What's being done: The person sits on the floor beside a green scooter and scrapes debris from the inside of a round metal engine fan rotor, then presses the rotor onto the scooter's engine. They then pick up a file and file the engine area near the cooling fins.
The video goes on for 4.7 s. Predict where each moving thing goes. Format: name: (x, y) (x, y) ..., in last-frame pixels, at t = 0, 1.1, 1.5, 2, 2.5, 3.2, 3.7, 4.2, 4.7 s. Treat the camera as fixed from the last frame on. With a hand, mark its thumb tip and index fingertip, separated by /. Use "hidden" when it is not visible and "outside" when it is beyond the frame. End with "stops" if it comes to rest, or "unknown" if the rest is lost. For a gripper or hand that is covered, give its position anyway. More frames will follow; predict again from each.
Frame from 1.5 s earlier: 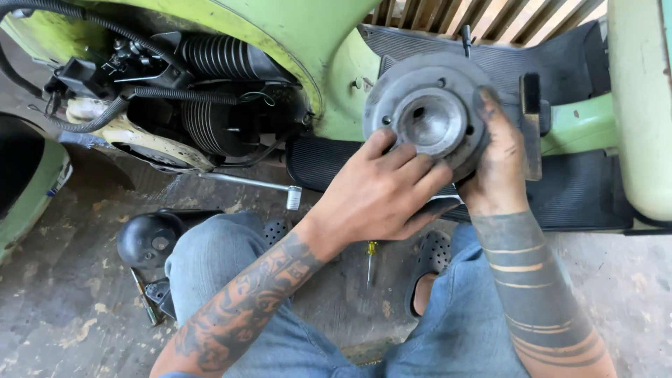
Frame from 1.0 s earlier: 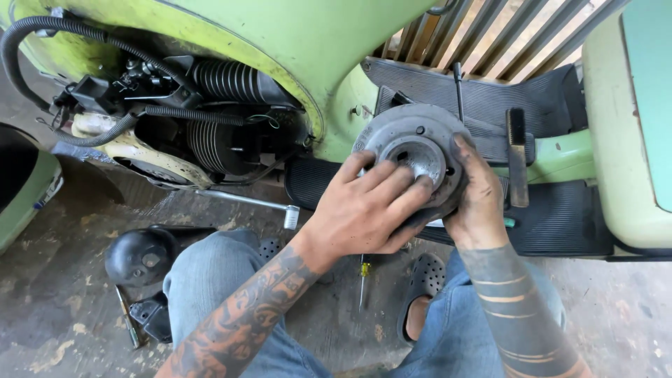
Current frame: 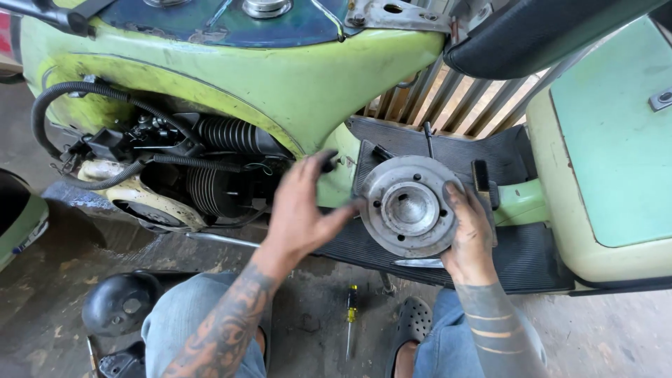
round finned metal rotor (cylinder head): (411, 207) (405, 209) (396, 210) (393, 212) (391, 212) (392, 202) (376, 197) (352, 192) (345, 197)
left hand: (365, 205)/(341, 155) (386, 229)/(365, 182) (399, 223)/(359, 185) (388, 223)/(348, 187) (380, 221)/(351, 188) (384, 201)/(356, 180) (347, 194)/(349, 178) (333, 193)/(328, 180) (325, 196)/(320, 180)
right hand: (450, 190)/(452, 180) (417, 197)/(438, 173) (408, 204)/(430, 177) (407, 207)/(428, 178) (401, 213)/(424, 180) (420, 182)/(430, 170) (387, 209)/(412, 172) (335, 243)/(346, 200) (336, 247)/(344, 211)

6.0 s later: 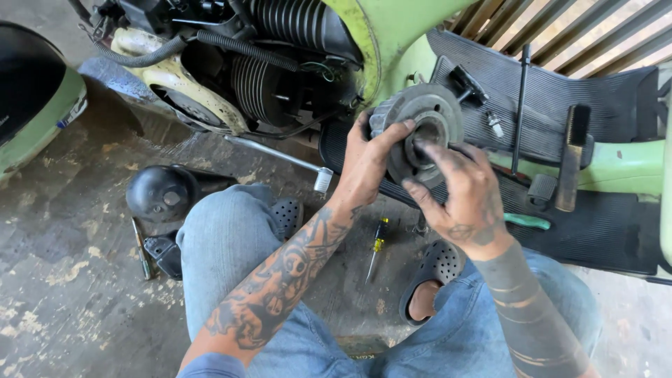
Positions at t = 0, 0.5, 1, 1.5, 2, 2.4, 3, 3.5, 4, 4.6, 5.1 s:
left hand: (418, 122)/(394, 111) (426, 114)/(387, 100) (411, 115)/(389, 99) (402, 118)/(386, 99) (414, 118)/(388, 100) (417, 125)/(393, 107) (422, 117)/(389, 101) (408, 111)/(364, 99) (393, 119)/(382, 101) stops
right hand: (406, 177)/(423, 142) (404, 188)/(424, 135) (401, 189)/(419, 142) (402, 189)/(420, 141) (406, 183)/(426, 145) (409, 183)/(424, 144) (411, 184)/(427, 143) (406, 184)/(426, 138) (405, 178)/(420, 134) (394, 188)/(413, 134) (399, 190)/(418, 135)

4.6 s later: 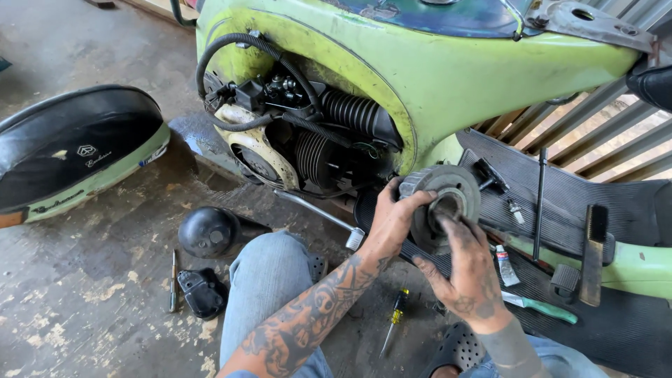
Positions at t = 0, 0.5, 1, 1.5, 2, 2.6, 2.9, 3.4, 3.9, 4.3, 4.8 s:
round finned metal rotor (cylinder head): (441, 207) (444, 206) (444, 208) (439, 208) (446, 211) (445, 214) (444, 209) (444, 208) (444, 211) (450, 214) (456, 219)
left hand: (426, 195)/(416, 179) (425, 195)/(419, 178) (427, 195)/(421, 182) (424, 195)/(418, 181) (430, 198)/(421, 185) (428, 201)/(418, 186) (430, 197)/(416, 181) (442, 193)/(412, 177) (438, 193)/(423, 177) (443, 194)/(419, 177) (443, 194)/(430, 178)
right hand: (420, 252)/(439, 209) (425, 254)/(444, 210) (427, 255)/(441, 210) (428, 251)/(447, 215) (436, 260)/(456, 218) (449, 247)/(469, 212) (425, 256)/(452, 213) (421, 271)/(446, 214) (425, 273)/(448, 212) (444, 264)/(462, 222) (463, 274)/(474, 232)

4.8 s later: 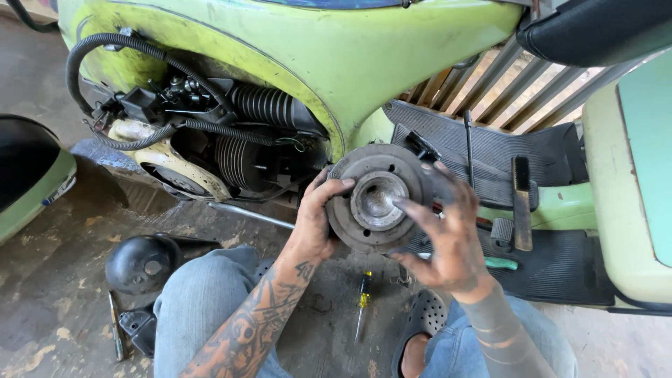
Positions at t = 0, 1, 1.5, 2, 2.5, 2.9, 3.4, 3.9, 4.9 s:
round finned metal rotor (cylinder head): (377, 198) (381, 201) (397, 223) (444, 237) (458, 228) (448, 232) (449, 231) (456, 229) (508, 232)
left hand: (357, 177)/(349, 161) (369, 192)/(359, 165) (341, 200)/(372, 192) (391, 209)/(397, 174) (433, 228)/(414, 176) (429, 238)/(401, 195) (420, 216)/(392, 203) (409, 192)/(415, 178) (399, 207)/(429, 167)
right hand: (387, 255)/(394, 209) (382, 263)/(391, 210) (474, 246)/(462, 189) (492, 268)/(511, 199) (480, 258)/(507, 188) (480, 244)/(490, 185) (501, 226)/(487, 185) (509, 233)/(507, 186) (554, 271)/(584, 194)

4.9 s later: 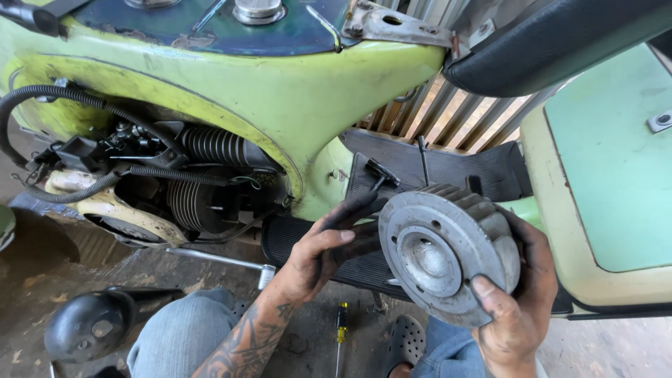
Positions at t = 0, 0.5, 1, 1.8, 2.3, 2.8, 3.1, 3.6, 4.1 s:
round finned metal rotor (cylinder head): (445, 255) (454, 279) (463, 299) (422, 268) (432, 280) (434, 277) (440, 282) (455, 297) (458, 300)
left hand: (345, 239)/(373, 198) (346, 250)/(379, 213) (356, 286)/(378, 265) (367, 270)/(371, 235) (373, 275)/(377, 240) (370, 269)/(375, 235) (369, 275)/(373, 237) (369, 279)/(374, 242) (371, 283)/(372, 248)
right hand: (485, 289)/(505, 214) (489, 330)/(519, 237) (510, 321)/(525, 268) (471, 284)/(471, 229) (463, 321)/(478, 239) (464, 324)/(489, 241) (478, 325)/(500, 245) (531, 271)/(515, 264) (540, 278)/(522, 269)

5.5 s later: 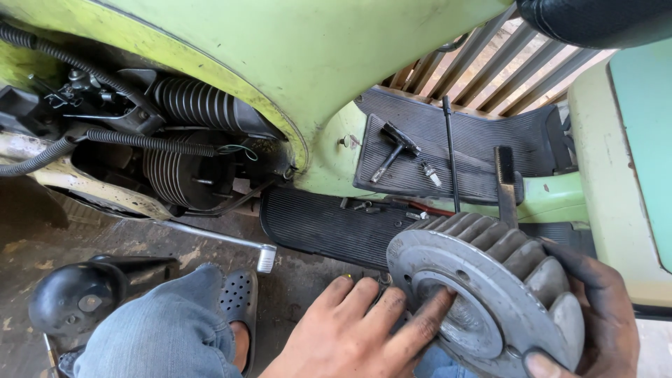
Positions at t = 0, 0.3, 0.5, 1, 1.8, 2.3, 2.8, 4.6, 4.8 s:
round finned metal rotor (cylinder head): (483, 296) (472, 281) (460, 243) (368, 245) (373, 224) (376, 232) stops
left hand: (420, 335)/(447, 286) (412, 347)/(436, 279) (376, 313)/(367, 297) (288, 240)/(282, 209) (255, 242)/(244, 213) (165, 274)/(157, 240) (99, 273)/(80, 239) unknown
right hand: (529, 353)/(556, 249) (528, 321)/(531, 227) (511, 263)/(510, 195) (398, 235)/(397, 235) (381, 223)/(407, 205) (379, 335)/(376, 314) (369, 374)/(360, 355) (466, 285)/(465, 256) (471, 285)/(470, 259)

